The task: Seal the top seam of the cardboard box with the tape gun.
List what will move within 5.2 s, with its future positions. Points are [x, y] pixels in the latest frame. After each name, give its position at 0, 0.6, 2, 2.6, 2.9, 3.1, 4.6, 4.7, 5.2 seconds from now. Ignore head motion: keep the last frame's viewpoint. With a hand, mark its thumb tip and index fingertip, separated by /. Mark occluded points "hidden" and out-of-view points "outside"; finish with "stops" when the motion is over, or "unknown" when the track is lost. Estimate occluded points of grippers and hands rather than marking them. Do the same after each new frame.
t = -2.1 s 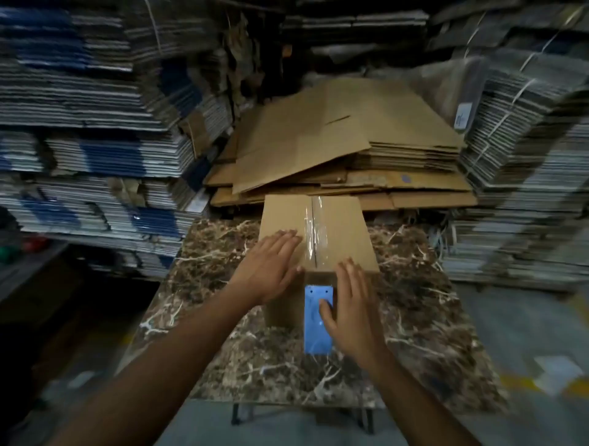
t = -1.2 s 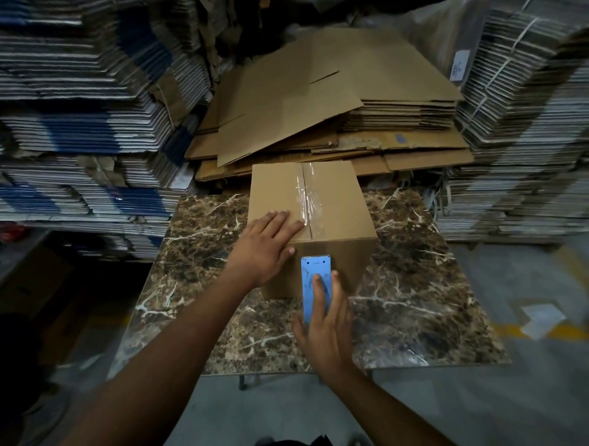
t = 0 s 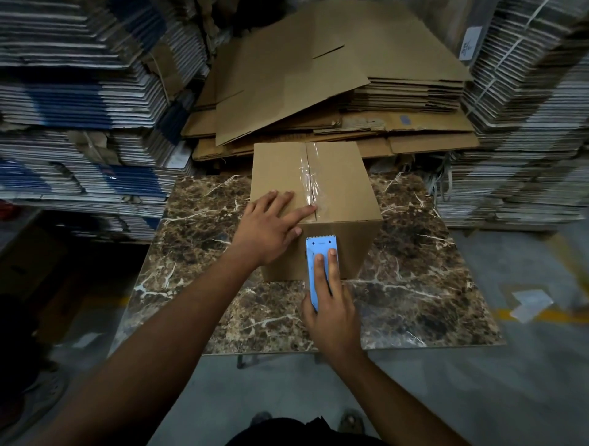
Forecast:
blue tape gun with clear tape roll: [321, 273] [322, 281] [317, 273] [318, 272] [319, 304] [330, 331] [383, 286] [387, 289] [379, 287]
left hand: [300, 226]/[311, 201] [302, 227]/[314, 202] [305, 229]/[315, 203] [306, 227]/[316, 202] [306, 226]/[316, 201] [307, 224]/[316, 200] [303, 264]/[328, 237] [302, 271]/[327, 247] [300, 261]/[323, 232]
right hand: [309, 296]/[322, 257] [311, 305]/[321, 267] [302, 288]/[317, 253] [306, 282]/[316, 262] [308, 300]/[316, 292] [319, 342]/[328, 334] [378, 306]/[387, 269] [382, 312]/[390, 274] [377, 311]/[384, 274]

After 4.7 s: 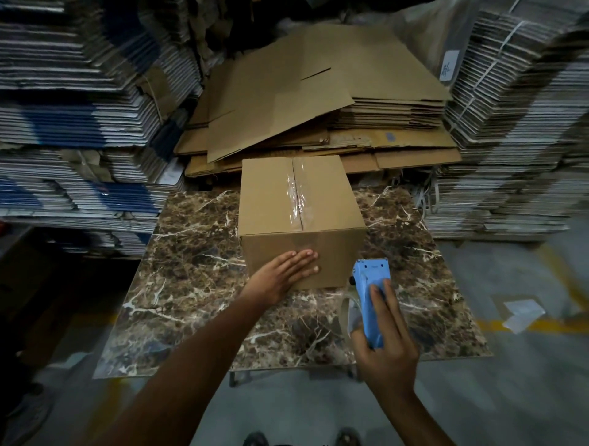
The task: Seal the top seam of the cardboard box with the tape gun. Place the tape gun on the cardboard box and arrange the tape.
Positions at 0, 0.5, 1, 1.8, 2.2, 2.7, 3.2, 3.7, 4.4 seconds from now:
blue tape gun with clear tape roll: [370, 303] [362, 301] [353, 274] [299, 182] [283, 192] [299, 189] [301, 181] [301, 179] [300, 188]
left hand: [290, 285]/[314, 261] [288, 276]/[309, 247] [314, 302]/[307, 307] [256, 227]/[269, 222] [252, 190]/[261, 186] [259, 177]/[268, 179] [263, 195]/[268, 189] [268, 199]/[270, 192] [283, 223]/[284, 218]
right hand: [365, 326]/[372, 288] [361, 325]/[366, 288] [355, 295]/[357, 259] [295, 182]/[298, 160] [295, 183]/[286, 179] [303, 173]/[295, 182] [326, 166]/[316, 162] [328, 172]/[321, 141] [334, 193]/[334, 178]

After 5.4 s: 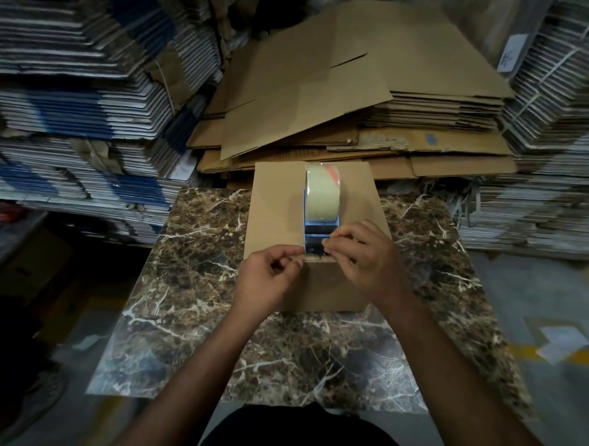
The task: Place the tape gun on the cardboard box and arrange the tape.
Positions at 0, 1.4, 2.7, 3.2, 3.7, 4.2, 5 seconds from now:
left hand: [297, 258]/[304, 249] [309, 244]/[312, 235] [312, 252]/[305, 223] [310, 249]/[314, 242] [313, 249]/[317, 244] [321, 255]/[322, 253] [313, 255]/[314, 246]
right hand: [329, 246]/[329, 240] [339, 242]/[337, 240] [336, 247]/[333, 242] [337, 247]/[336, 247] [332, 249]/[334, 249] [331, 256]/[333, 256] [340, 254]/[339, 246]

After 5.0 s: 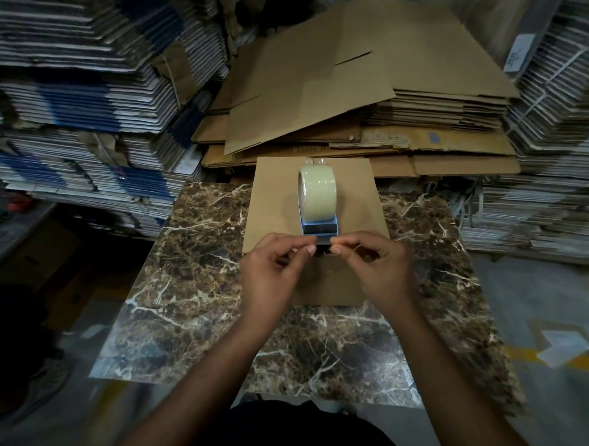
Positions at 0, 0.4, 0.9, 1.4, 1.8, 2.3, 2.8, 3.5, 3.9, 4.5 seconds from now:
left hand: [309, 247]/[311, 238] [310, 249]/[310, 238] [310, 254]/[303, 226] [311, 259]/[312, 251] [309, 261]/[309, 253] [310, 264]/[309, 258] [313, 267]/[311, 259] [319, 261]/[294, 252] [315, 262]/[303, 254] [312, 267]/[301, 251]
right hand: [336, 247]/[335, 239] [336, 246]/[337, 232] [339, 246]/[344, 230] [338, 254]/[338, 249] [340, 253]/[337, 253] [341, 259]/[340, 255] [335, 253]/[343, 253] [337, 259]/[351, 254] [328, 257]/[343, 248] [351, 253]/[350, 244]

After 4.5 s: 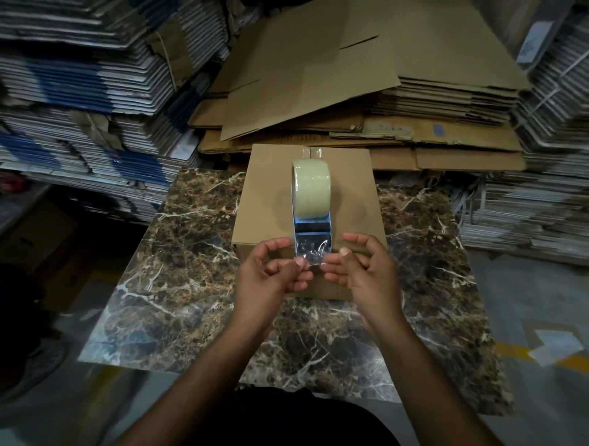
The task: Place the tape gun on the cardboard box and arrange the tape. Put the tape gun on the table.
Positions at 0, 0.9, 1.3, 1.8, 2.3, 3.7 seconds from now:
blue tape gun with clear tape roll: [312, 204] [309, 204] [298, 208] [290, 210] [290, 210] [181, 251]
left hand: [302, 261]/[292, 243] [306, 277]/[287, 252] [289, 271]/[258, 239] [264, 248]/[238, 221] [264, 244]/[250, 212] [185, 278]/[162, 275]
right hand: [343, 247]/[343, 238] [324, 233]/[325, 172] [304, 234]/[327, 172] [307, 227]/[313, 183] [310, 237]/[311, 184] [201, 277]/[199, 273]

